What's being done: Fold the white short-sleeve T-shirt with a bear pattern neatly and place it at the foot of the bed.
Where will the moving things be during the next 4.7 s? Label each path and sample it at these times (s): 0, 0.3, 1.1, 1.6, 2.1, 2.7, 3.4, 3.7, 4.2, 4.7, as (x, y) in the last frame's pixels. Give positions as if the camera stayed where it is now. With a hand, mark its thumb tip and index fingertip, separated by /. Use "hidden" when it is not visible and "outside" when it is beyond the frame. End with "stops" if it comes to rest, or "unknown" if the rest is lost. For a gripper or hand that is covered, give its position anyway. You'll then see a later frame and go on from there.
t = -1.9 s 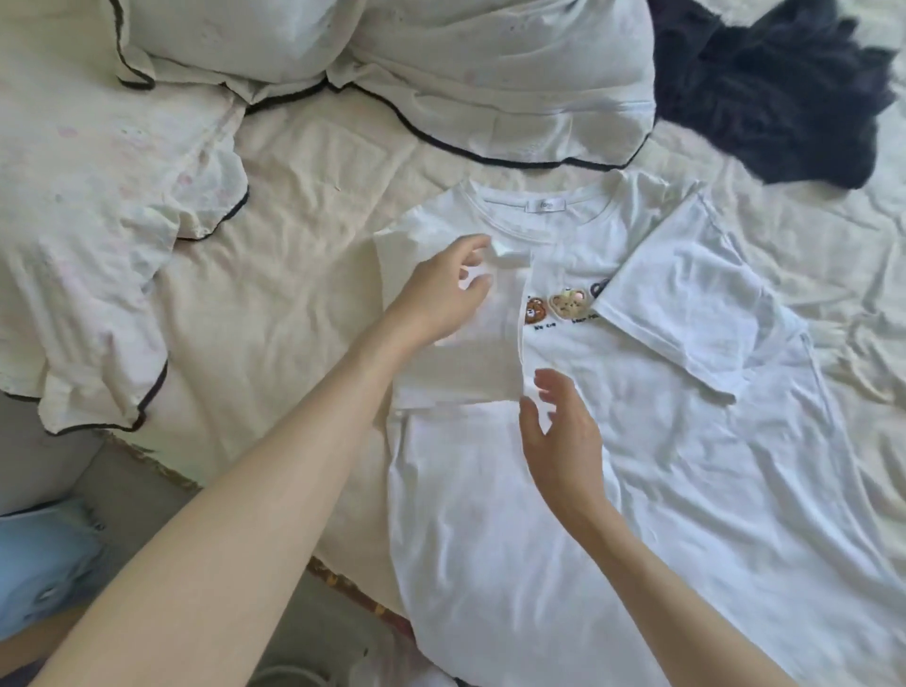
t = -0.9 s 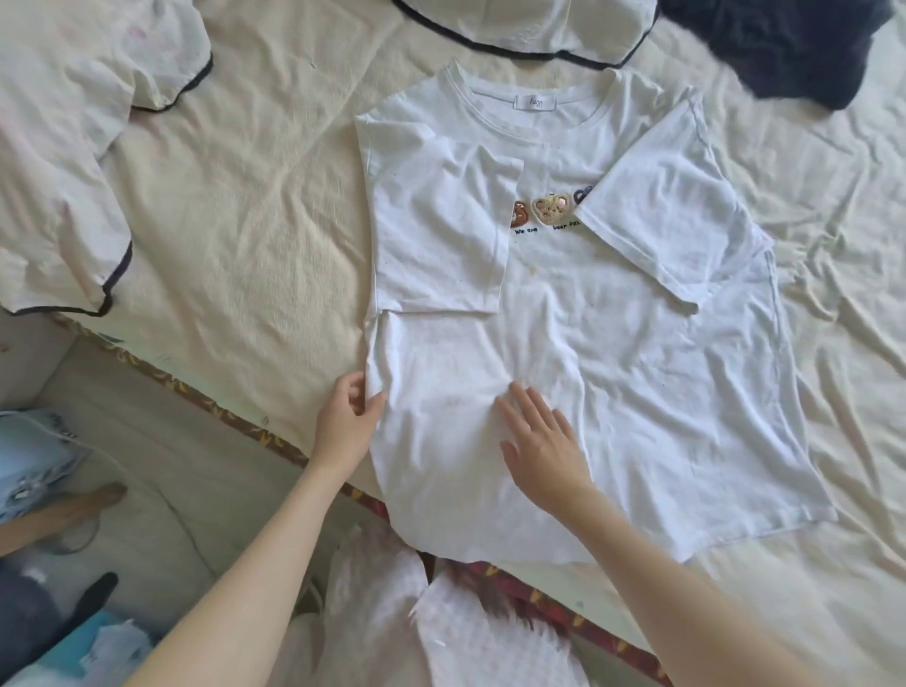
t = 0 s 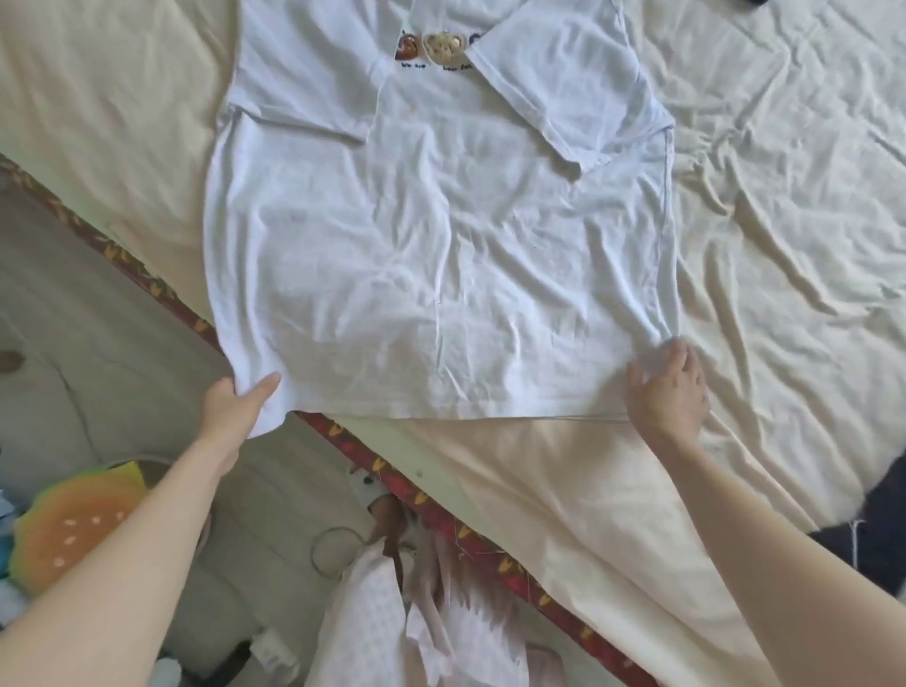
white bear-print T-shirt: (446, 177) (445, 175) (446, 184) (457, 306) (467, 230) (458, 143) (463, 170) (467, 168) (465, 150) (553, 154)
left hand: (275, 370)/(261, 386) (240, 408)/(246, 405) (247, 428)/(243, 430) (116, 551)/(108, 533) (53, 185)/(47, 171) outside (256, 240)/(243, 194) (225, 233)/(213, 235) (230, 159)/(228, 172) (707, 223)/(718, 186)
right hand: (636, 366)/(676, 342) (661, 392)/(663, 404) (649, 419)/(652, 426) (751, 577)/(747, 562) (848, 243)/(867, 245) outside (520, 299)/(523, 260) (448, 300)/(448, 250) (428, 267)/(431, 256) (742, 214)/(692, 216)

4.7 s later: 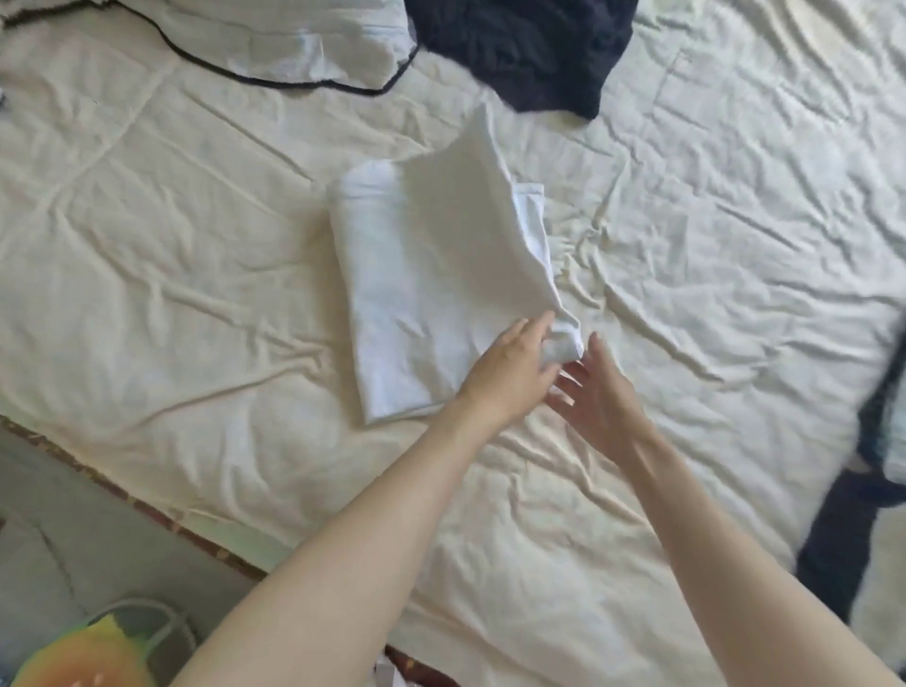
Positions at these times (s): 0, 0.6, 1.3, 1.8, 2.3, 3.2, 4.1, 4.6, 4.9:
white bear-print T-shirt: (442, 276) (459, 292) (455, 324) (463, 443) (465, 365) (461, 382) (542, 522) (781, 610) (904, 673)
left hand: (550, 355)/(557, 316) (382, 453)/(398, 423) (364, 422)/(359, 432) (342, 549)/(339, 555) (339, 309)/(352, 330) (364, 365)/(355, 371) (436, 505)/(437, 508) outside/(819, 596) outside
right hand: (588, 333)/(550, 337) (581, 377)/(579, 381) (564, 425)/(568, 424) (574, 569)/(578, 566) (593, 329)/(587, 333) (554, 381)/(583, 368) (708, 604)/(721, 598) outside outside

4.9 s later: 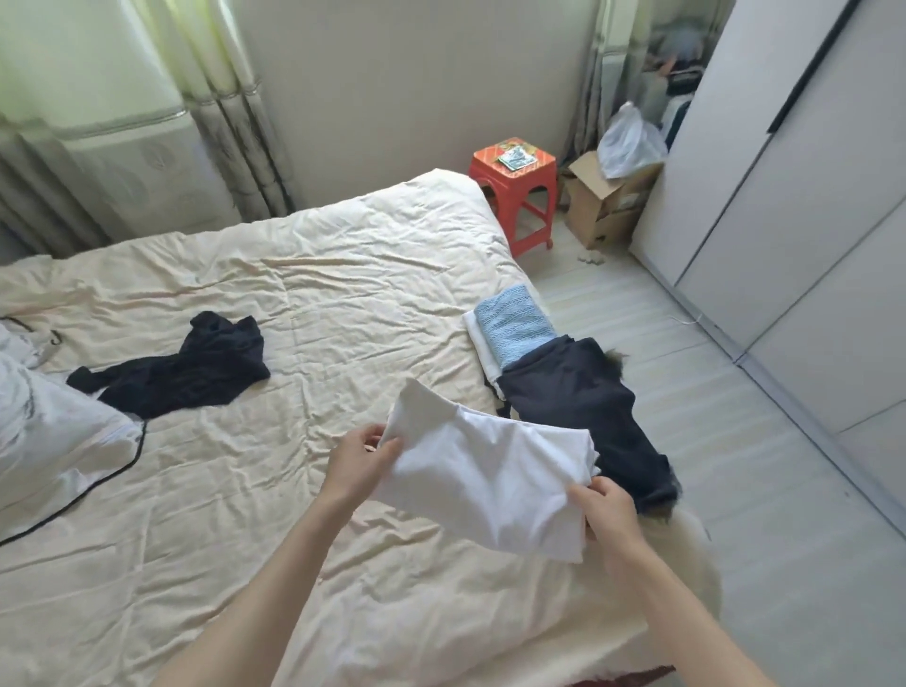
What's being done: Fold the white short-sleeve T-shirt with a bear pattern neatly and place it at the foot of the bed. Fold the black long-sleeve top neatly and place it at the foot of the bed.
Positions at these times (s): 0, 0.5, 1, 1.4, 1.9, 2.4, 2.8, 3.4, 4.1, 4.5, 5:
white bear-print T-shirt: (486, 475) (516, 356) (522, 315) (522, 341) (511, 324) stops
black long-sleeve top: (184, 368) (184, 368) (184, 368) (184, 368) (184, 368) (184, 368) (184, 368) (184, 368) (214, 366) (223, 390) (284, 462)
left hand: (398, 441)/(402, 440) (481, 283)/(478, 289) (509, 241)/(505, 232) (542, 328)/(538, 307) (517, 374)/(514, 347) (315, 521)/(293, 488) (157, 596)/(138, 567) (212, 498)/(183, 478) (214, 495)/(187, 474) (206, 496)/(184, 475) (273, 480)/(272, 458)
right hand: (569, 495)/(568, 498) (587, 379)/(584, 373) (552, 340)/(552, 337) (550, 352)/(551, 357) (570, 359)/(571, 333) (415, 435)/(405, 399) (254, 463)/(253, 430) (232, 387)/(227, 365) (245, 374)/(252, 375) (276, 456)/(262, 456) (355, 554)/(342, 552)

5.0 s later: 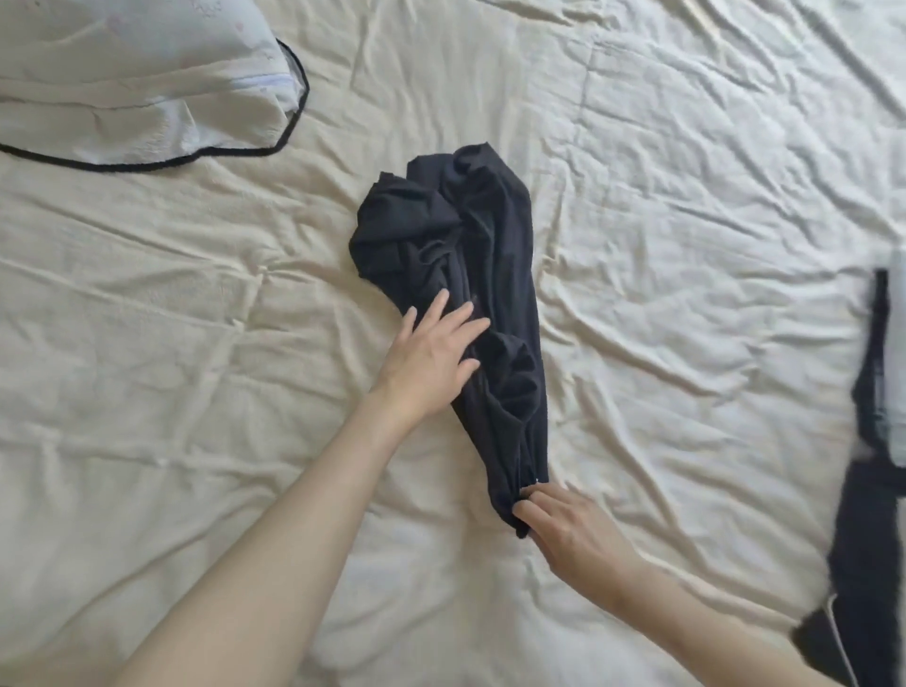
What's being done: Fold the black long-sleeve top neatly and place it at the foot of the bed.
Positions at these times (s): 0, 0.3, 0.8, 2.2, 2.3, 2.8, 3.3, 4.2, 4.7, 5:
black long-sleeve top: (474, 305) (481, 330) (500, 354) hidden hidden hidden hidden hidden hidden outside
left hand: (477, 352)/(487, 309) (505, 367)/(519, 325) (501, 337)/(495, 325) unknown
right hand: (542, 547)/(534, 542) (574, 436)/(570, 424) (577, 348)/(560, 356) unknown

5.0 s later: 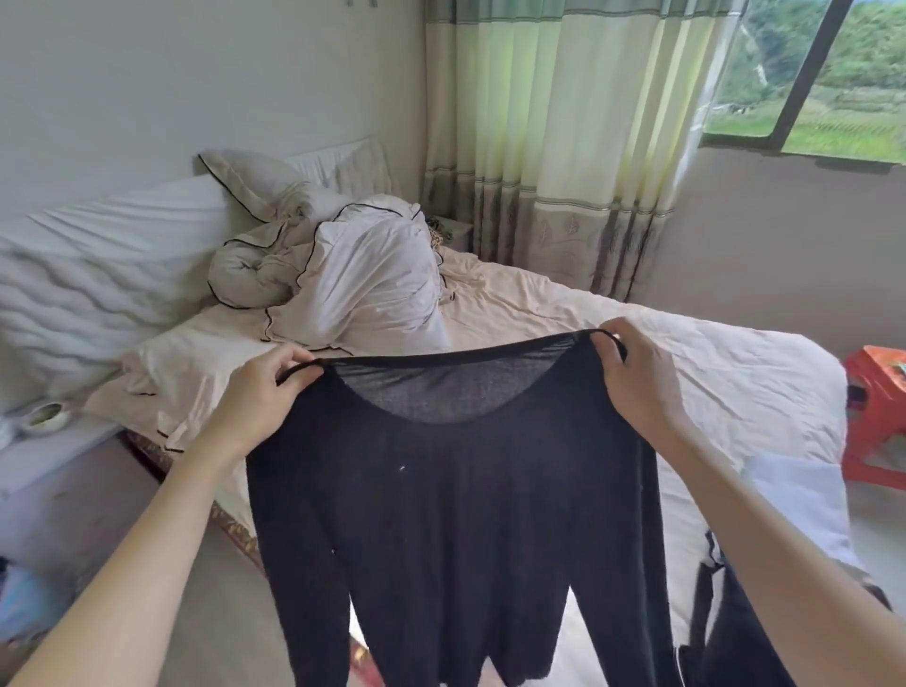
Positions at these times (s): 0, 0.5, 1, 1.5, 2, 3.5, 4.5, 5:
black long-sleeve top: (453, 517) (423, 501) (402, 453) (409, 472) (411, 477) (413, 488) (419, 500) (413, 493)
left hand: (321, 367)/(317, 367) (316, 367)/(307, 372) (331, 349)/(326, 354) (355, 374)/(351, 379) (360, 391)/(356, 393) (314, 590)/(309, 601) (333, 639)/(328, 639) (305, 571)/(303, 561)
right hand: (599, 328)/(593, 336) (504, 342)/(511, 354) (451, 334)/(456, 342) (453, 366)/(452, 370) (445, 381)/(445, 383) (533, 576)/(527, 580) (540, 592)/(545, 588) (421, 535)/(428, 516)

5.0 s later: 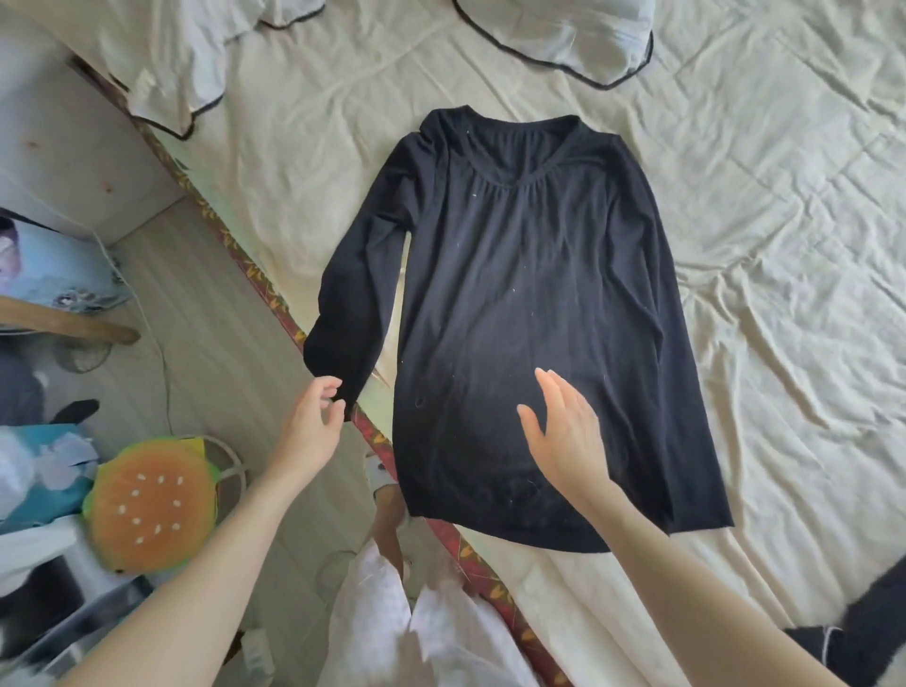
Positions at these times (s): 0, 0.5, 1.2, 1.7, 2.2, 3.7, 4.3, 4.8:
black long-sleeve top: (524, 326) (522, 302) (450, 231) (460, 250) (507, 275) (522, 304) (517, 308) (524, 314)
left hand: (340, 398)/(338, 375) (330, 265)/(322, 259) (191, 145)/(193, 141) (228, 149)/(230, 153) (395, 157)/(413, 150) (465, 340)/(474, 313) (511, 353)/(533, 326) (537, 384)/(553, 381)
right hand: (524, 403)/(539, 369) (404, 323)/(422, 294) (357, 215)/(380, 190) (313, 222)/(328, 218) (402, 239)/(382, 234) (506, 381)/(538, 342) (593, 363)/(593, 384) (665, 393)/(661, 390)

